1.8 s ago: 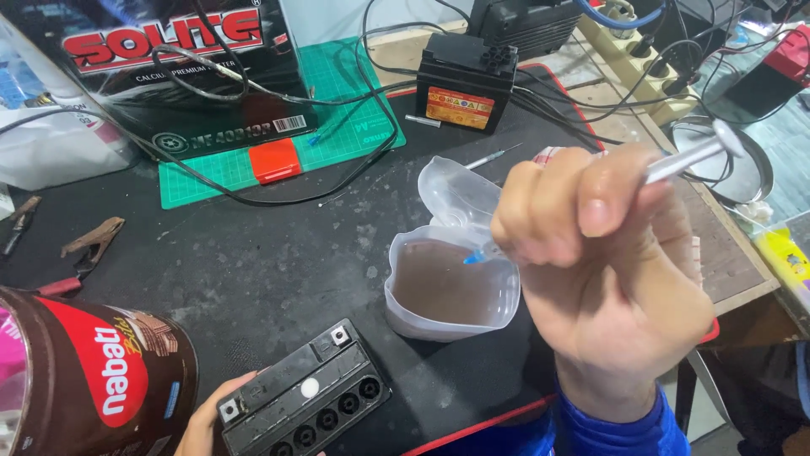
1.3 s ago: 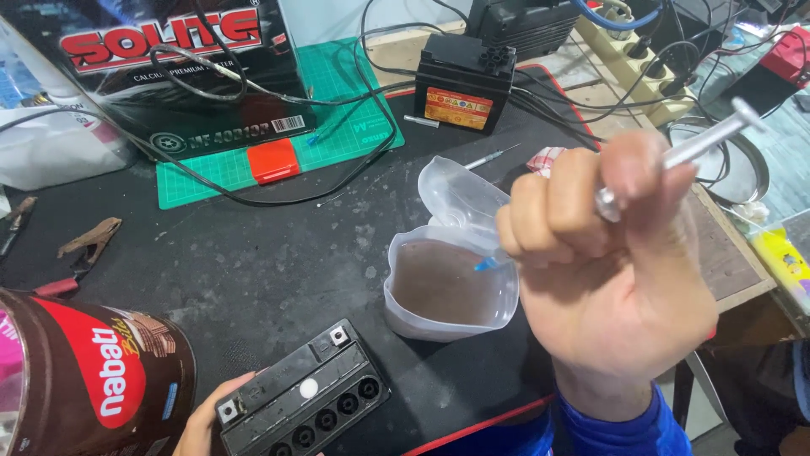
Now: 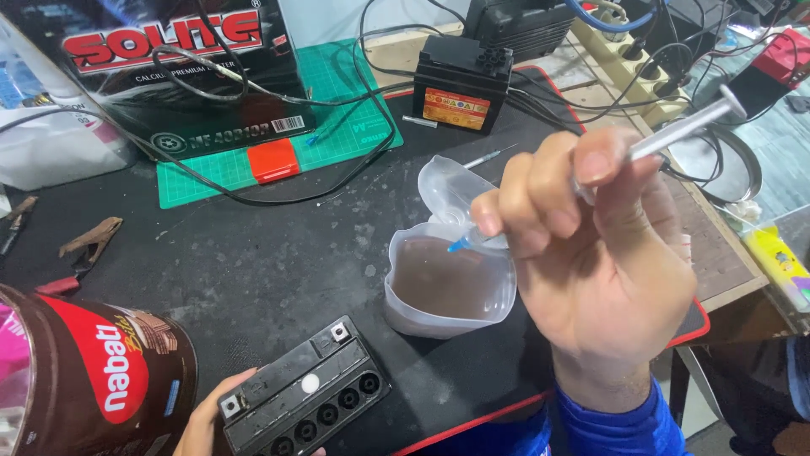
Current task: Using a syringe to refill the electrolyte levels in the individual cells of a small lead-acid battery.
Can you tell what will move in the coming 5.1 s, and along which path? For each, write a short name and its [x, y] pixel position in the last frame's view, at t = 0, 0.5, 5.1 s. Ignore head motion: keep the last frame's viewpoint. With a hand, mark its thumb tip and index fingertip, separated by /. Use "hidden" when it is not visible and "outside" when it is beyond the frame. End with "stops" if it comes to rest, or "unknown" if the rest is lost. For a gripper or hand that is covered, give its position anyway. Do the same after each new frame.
clear plastic syringe with blue needle hub: [590, 185] [621, 188] hidden
left hand: outside/[283, 371] [303, 393]/[312, 377] [295, 443]/[224, 376]
right hand: [629, 165]/[585, 181] [629, 195]/[625, 211] unknown

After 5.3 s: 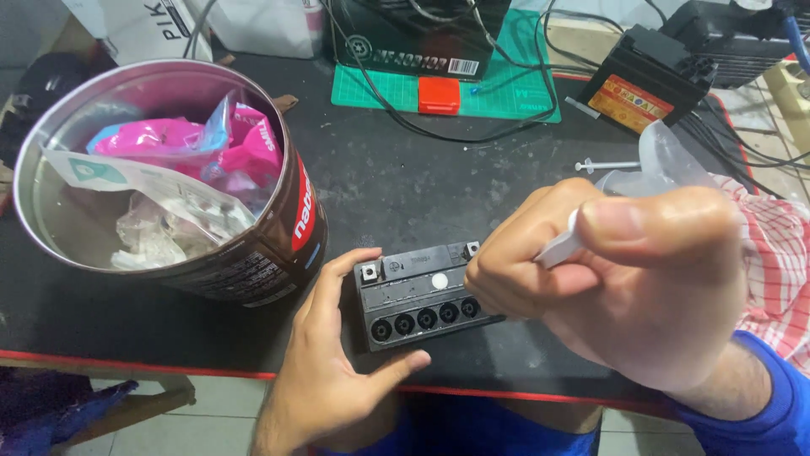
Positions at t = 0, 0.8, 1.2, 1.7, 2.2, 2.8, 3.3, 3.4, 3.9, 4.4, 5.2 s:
clear plastic syringe with blue needle hub: [544, 257] [535, 275] [597, 260] [575, 248] [586, 233] [552, 235] [560, 244] [560, 242] [593, 235] [543, 240] [533, 247]
right hand: [577, 239]/[596, 263] [550, 267]/[583, 273] [652, 226]/[649, 264] [629, 215]/[615, 248] [649, 183]/[628, 236] [602, 184]/[597, 239] [608, 211]/[603, 246] [607, 206]/[601, 244] [649, 196]/[651, 245] [621, 184]/[601, 246] [596, 202]/[583, 246]

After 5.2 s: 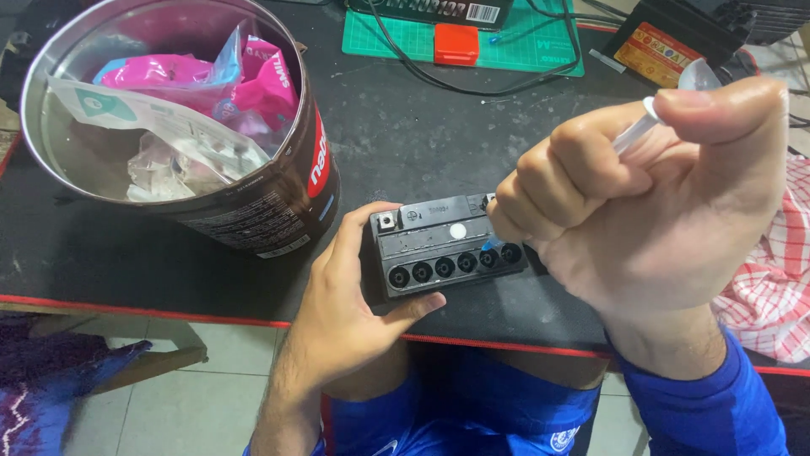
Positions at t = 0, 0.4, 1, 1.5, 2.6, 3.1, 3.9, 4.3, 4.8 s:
clear plastic syringe with blue needle hub: [589, 168] [573, 174] [577, 162] [550, 174] [514, 186] [503, 200] [512, 192] [491, 196] [478, 202]
right hand: [679, 101]/[640, 171] [649, 120]/[636, 170] [671, 88]/[637, 162] [626, 117]/[606, 174] [595, 126]/[573, 188] [570, 153]/[540, 166] [599, 138]/[563, 147] [565, 144]/[530, 159] [534, 159]/[518, 161]

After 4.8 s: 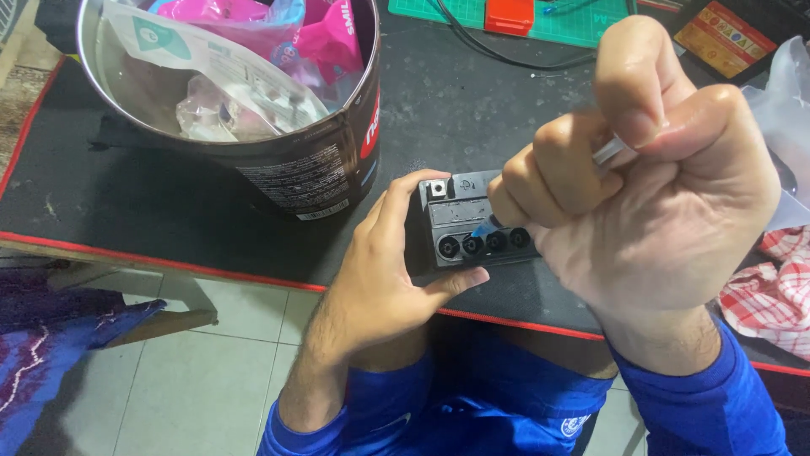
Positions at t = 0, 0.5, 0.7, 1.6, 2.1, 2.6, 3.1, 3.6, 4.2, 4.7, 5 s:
clear plastic syringe with blue needle hub: [570, 175] [676, 147] outside outside outside outside outside outside outside outside outside
left hand: [486, 277]/[446, 180] [483, 276]/[447, 180] [481, 272]/[448, 181] [438, 288]/[405, 188] [429, 290]/[408, 202] [436, 296]/[408, 198] [462, 279]/[427, 183] [468, 275]/[431, 182] [471, 274]/[431, 181] [473, 276]/[433, 180] [463, 277]/[428, 181]
right hand: [650, 128]/[627, 131] outside/[771, 109] outside outside outside outside outside outside outside outside outside

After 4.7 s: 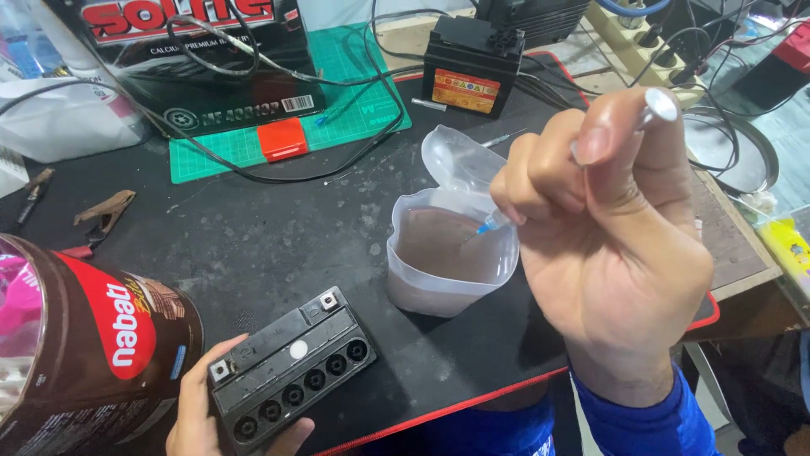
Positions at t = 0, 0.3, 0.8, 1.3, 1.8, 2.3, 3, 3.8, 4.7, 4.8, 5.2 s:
clear plastic syringe with blue needle hub: [572, 158] [597, 163] [579, 162] [564, 159] [571, 160] [558, 148] [556, 156] [553, 140] [547, 131] [546, 137] [555, 142]
right hand: [608, 150]/[591, 164] [662, 128]/[601, 139] [632, 135]/[581, 174] [603, 141]/[524, 137] [599, 130]/[573, 153] [599, 114]/[545, 113] [598, 122]/[558, 164] [591, 117]/[520, 70] [586, 115]/[529, 120] [582, 111]/[539, 130] [591, 113]/[533, 117]

